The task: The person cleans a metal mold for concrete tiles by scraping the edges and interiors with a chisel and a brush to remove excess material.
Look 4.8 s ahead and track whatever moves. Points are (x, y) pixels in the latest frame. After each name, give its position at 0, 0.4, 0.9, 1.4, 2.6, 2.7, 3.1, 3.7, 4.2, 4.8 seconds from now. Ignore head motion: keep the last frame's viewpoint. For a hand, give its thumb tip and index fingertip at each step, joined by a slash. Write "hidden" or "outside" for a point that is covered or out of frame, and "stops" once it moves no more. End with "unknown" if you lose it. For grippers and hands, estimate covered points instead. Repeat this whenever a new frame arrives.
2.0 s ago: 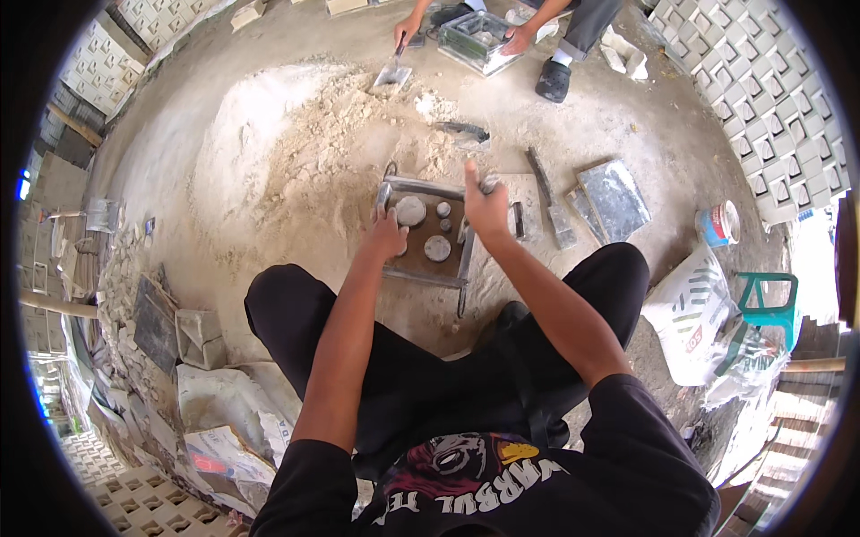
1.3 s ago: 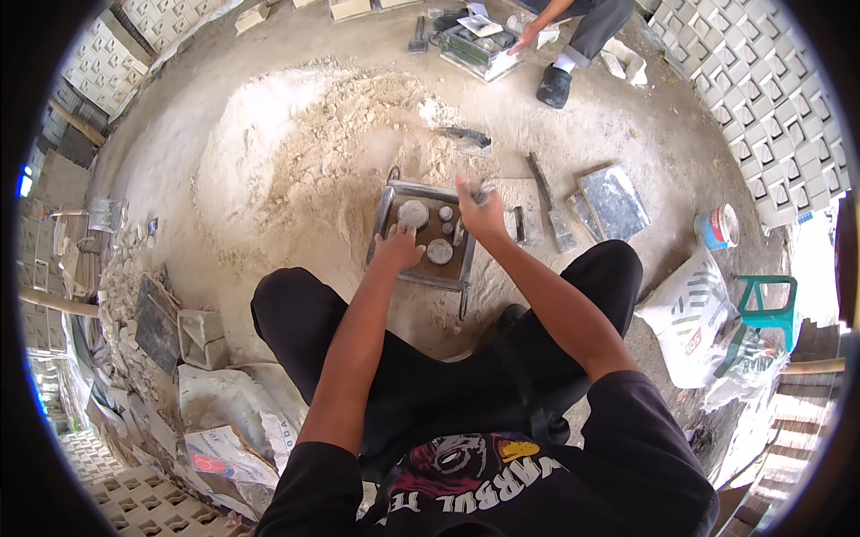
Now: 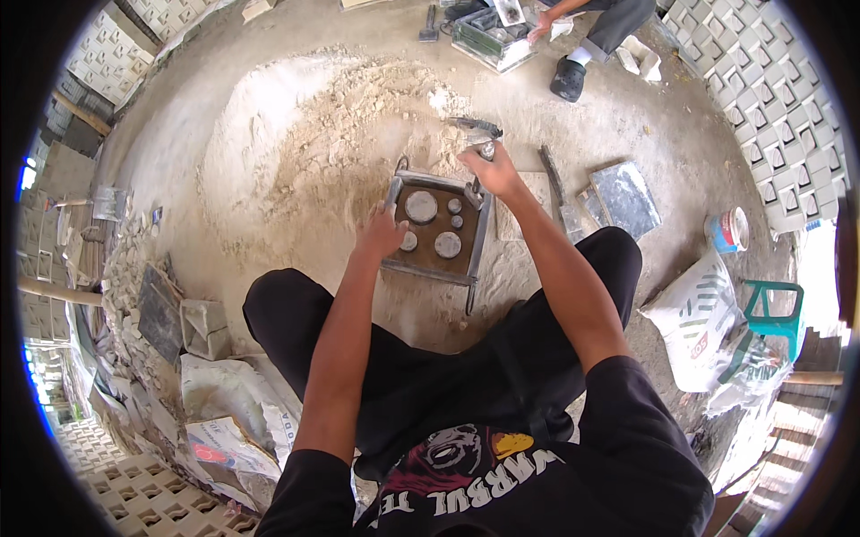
metal chisel: (484, 158) (487, 172) (486, 172) (498, 174) (509, 187) (509, 185) (501, 191) (508, 214) (497, 223) (492, 224)
left hand: (405, 226)/(388, 205) (412, 225)/(397, 204) (410, 235)/(400, 214) (417, 233)/(404, 213) (420, 226)/(407, 209) (416, 229)/(402, 210) (398, 243)/(378, 217) (409, 241)/(383, 213) (410, 248)/(389, 220) (404, 249)/(386, 238)
right hand: (458, 161)/(466, 159) (465, 164)/(468, 165) (469, 154)/(472, 157) (480, 160)/(482, 175) (491, 154)/(492, 183) (490, 158)/(491, 185) (483, 168)/(481, 192) (485, 188)/(486, 215) (479, 193)/(472, 213) (473, 192)/(468, 214)

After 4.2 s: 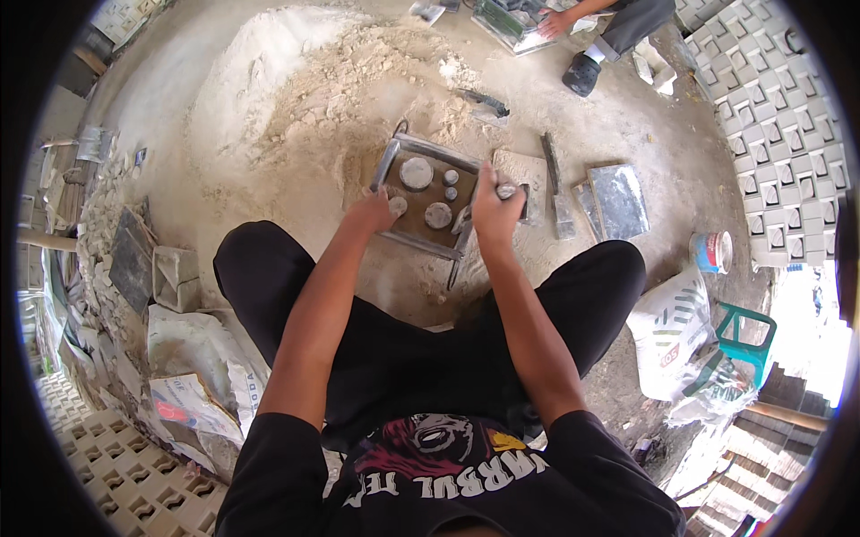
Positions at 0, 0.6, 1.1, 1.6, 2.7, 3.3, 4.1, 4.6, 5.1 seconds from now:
metal chisel: (496, 197) (491, 198) (491, 194) (497, 201) (487, 200) (501, 204) (506, 179) (490, 155) (484, 145)
left hand: (395, 212)/(377, 180) (390, 212)/(372, 199) (398, 192)/(379, 175) (394, 197)/(371, 179) (394, 207)/(386, 201) (394, 204)/(385, 199) (395, 179)/(374, 171) (382, 164)/(369, 188) (375, 173)/(373, 192)
right hand: (482, 164)/(471, 184) (477, 163)/(467, 184) (484, 163)/(475, 189) (477, 168)/(468, 191) (471, 168)/(472, 201) (491, 168)/(488, 193) (500, 151)/(499, 175) (487, 135)/(494, 156) (494, 137)/(503, 160)

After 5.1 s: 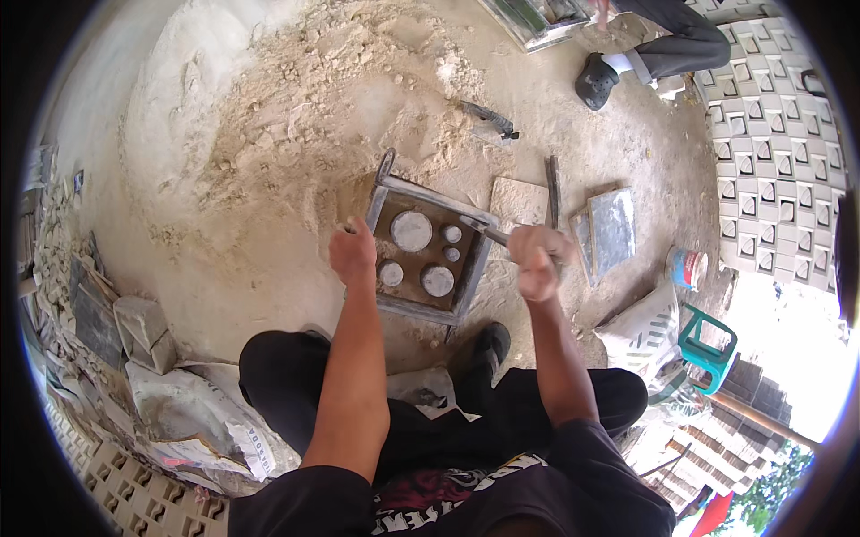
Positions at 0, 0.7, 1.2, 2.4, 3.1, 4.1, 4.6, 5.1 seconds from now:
metal chisel: (513, 242) (507, 238) (490, 231) (469, 218) (458, 215) (450, 192) (484, 220) (497, 218)
right hand: (530, 241)/(532, 259) (507, 235)/(519, 253) (495, 218)/(495, 245) (454, 196)/(454, 225) (418, 171)/(433, 205) (430, 169)/(440, 202) (449, 185)/(459, 218) (473, 182)/(473, 218)

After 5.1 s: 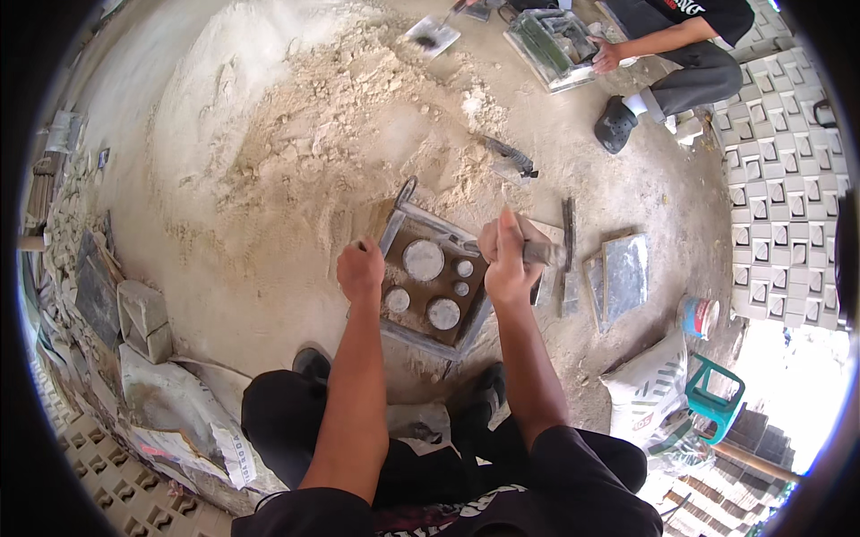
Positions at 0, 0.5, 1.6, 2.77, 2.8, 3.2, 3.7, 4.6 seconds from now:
metal chisel: (513, 250) (503, 246) (509, 258) (536, 279) (544, 286) (532, 276) (524, 272) (490, 240)
right hand: (493, 211)/(489, 249) (500, 216)/(501, 255) (515, 236)/(519, 263) (548, 271)/(541, 293) (550, 276)/(542, 297) (550, 250)/(536, 281) (524, 237)/(515, 267) (484, 204)/(485, 236)

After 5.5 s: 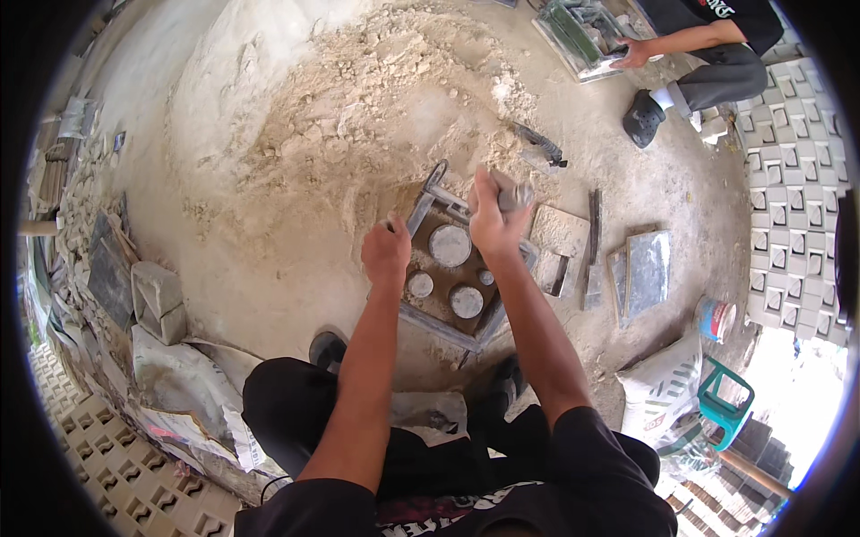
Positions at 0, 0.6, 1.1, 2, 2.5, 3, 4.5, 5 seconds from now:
metal chisel: (500, 201) (468, 196) (478, 193) (475, 181) (473, 188) (462, 247) (457, 334) (479, 348)
left hand: (396, 216)/(395, 234) (391, 212)/(395, 233) (376, 240)/(379, 254) (366, 238)/(371, 252) stops
right hand: (480, 179)/(488, 213) (438, 190)/(456, 208) (470, 149)/(481, 191) (454, 156)/(472, 188) (456, 171)/(464, 192) (439, 221)/(450, 248) (454, 358)/(475, 345) (453, 333)/(469, 352)

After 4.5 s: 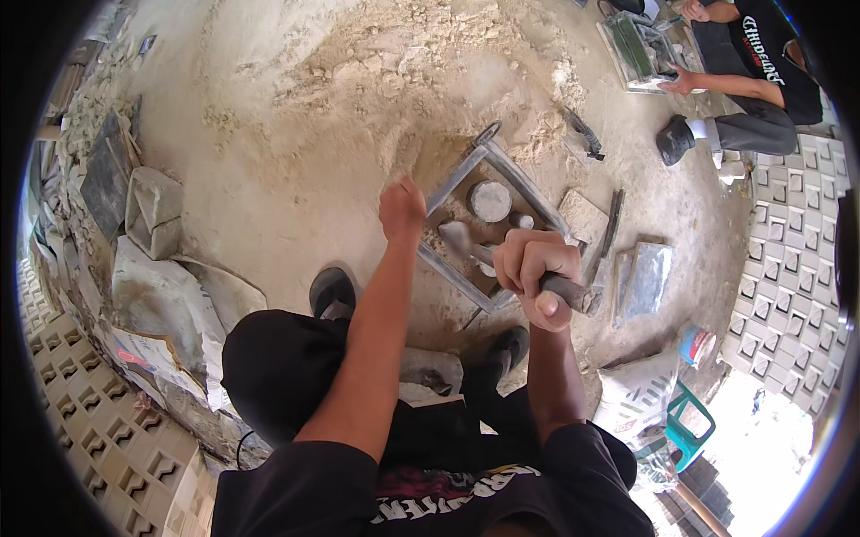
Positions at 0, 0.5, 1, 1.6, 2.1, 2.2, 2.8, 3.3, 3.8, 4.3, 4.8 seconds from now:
metal chisel: (524, 271) (519, 299) (503, 310) (488, 248) (458, 247) (477, 234) (516, 279) (524, 315) (514, 324) (531, 311) (538, 286)
left hand: (403, 174)/(406, 194) (401, 175)/(403, 196) (402, 174)/(404, 193) (387, 175)/(397, 191) (388, 176)/(400, 190) (387, 177)/(403, 189) (427, 172)/(422, 193) (442, 177)/(427, 201) (436, 173)/(422, 198) (431, 172)/(420, 194) (426, 172)/(415, 194)
right hand: (528, 291)/(531, 288) (498, 278)/(506, 302) (488, 271)/(488, 298) (470, 235)/(471, 264) (431, 220)/(447, 245) (431, 213)/(447, 239) (498, 250)/(498, 280) (520, 305)/(516, 322) (514, 303)/(510, 322) (512, 283)/(511, 303) (517, 269)/(517, 293)

